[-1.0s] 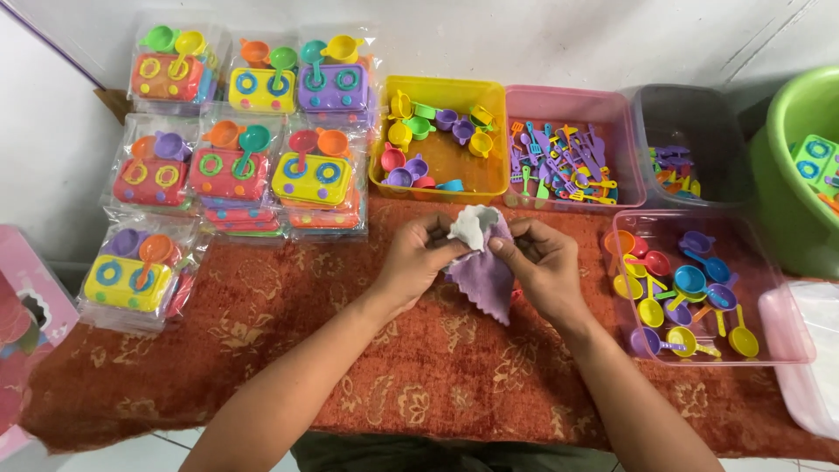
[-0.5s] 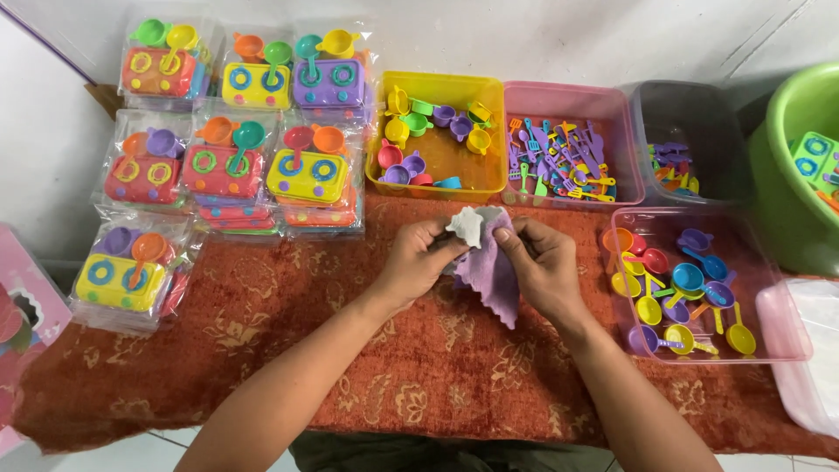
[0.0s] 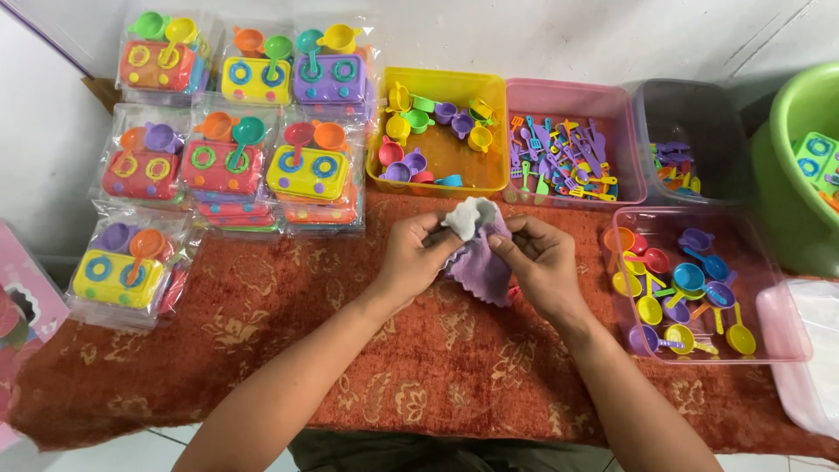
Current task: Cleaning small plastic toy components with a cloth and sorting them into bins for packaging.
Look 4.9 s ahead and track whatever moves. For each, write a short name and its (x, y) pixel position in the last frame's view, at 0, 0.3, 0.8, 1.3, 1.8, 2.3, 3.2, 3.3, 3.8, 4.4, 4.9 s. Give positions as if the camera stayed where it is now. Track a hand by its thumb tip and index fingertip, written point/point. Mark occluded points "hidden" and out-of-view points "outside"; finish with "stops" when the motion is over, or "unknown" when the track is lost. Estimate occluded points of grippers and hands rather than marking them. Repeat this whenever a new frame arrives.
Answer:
purple and white cloth: (478, 250) (474, 248) (493, 238) (488, 240) (489, 245) (486, 236) (488, 216) (485, 216) (476, 221) stops
purple toy cutlery set: hidden hidden hidden hidden hidden hidden (476, 194) (471, 195) (466, 202) (468, 210) (473, 223)
left hand: (471, 228)/(471, 220) (467, 220)/(462, 222) (480, 241)/(478, 223) (480, 239)/(470, 222) (477, 249)/(472, 226) (472, 237)/(472, 230) (474, 230)/(476, 214) (475, 231)/(469, 214) (479, 232)/(466, 223) (483, 232)/(469, 229) (485, 239)/(474, 225)
right hand: (488, 235)/(491, 237) (477, 251)/(486, 248) (493, 233)/(508, 223) (482, 237)/(495, 228) (490, 238)/(507, 245) (493, 231)/(503, 246) (496, 221)/(497, 240) (492, 224)/(494, 243) (480, 240)/(488, 251) (477, 245)/(494, 252) (478, 251)/(495, 254)

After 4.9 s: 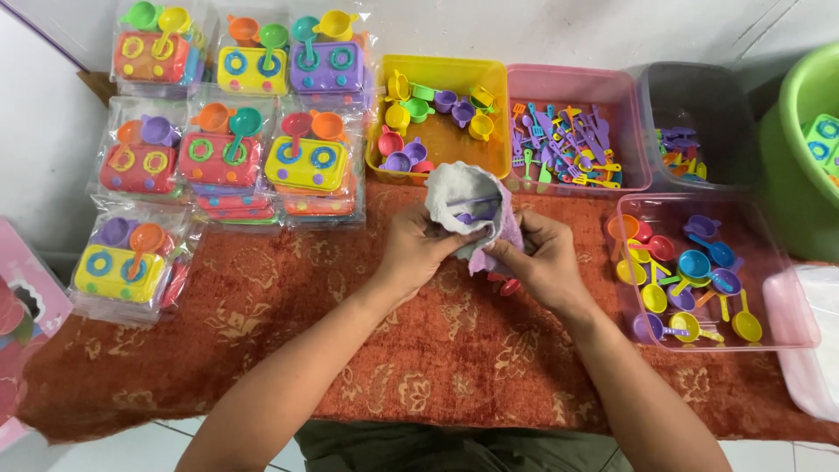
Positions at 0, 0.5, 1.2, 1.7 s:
purple and white cloth: (475, 215) (477, 214) (491, 222) (442, 233)
purple toy cutlery set: (472, 212) (471, 206) (470, 218) (510, 214)
left hand: (484, 228)/(473, 215) (480, 224)/(472, 219) (465, 212)/(438, 248) (450, 189)/(440, 231)
right hand: (477, 241)/(495, 244) (488, 228)/(502, 244) (544, 198)/(518, 207) (537, 208)/(538, 202)

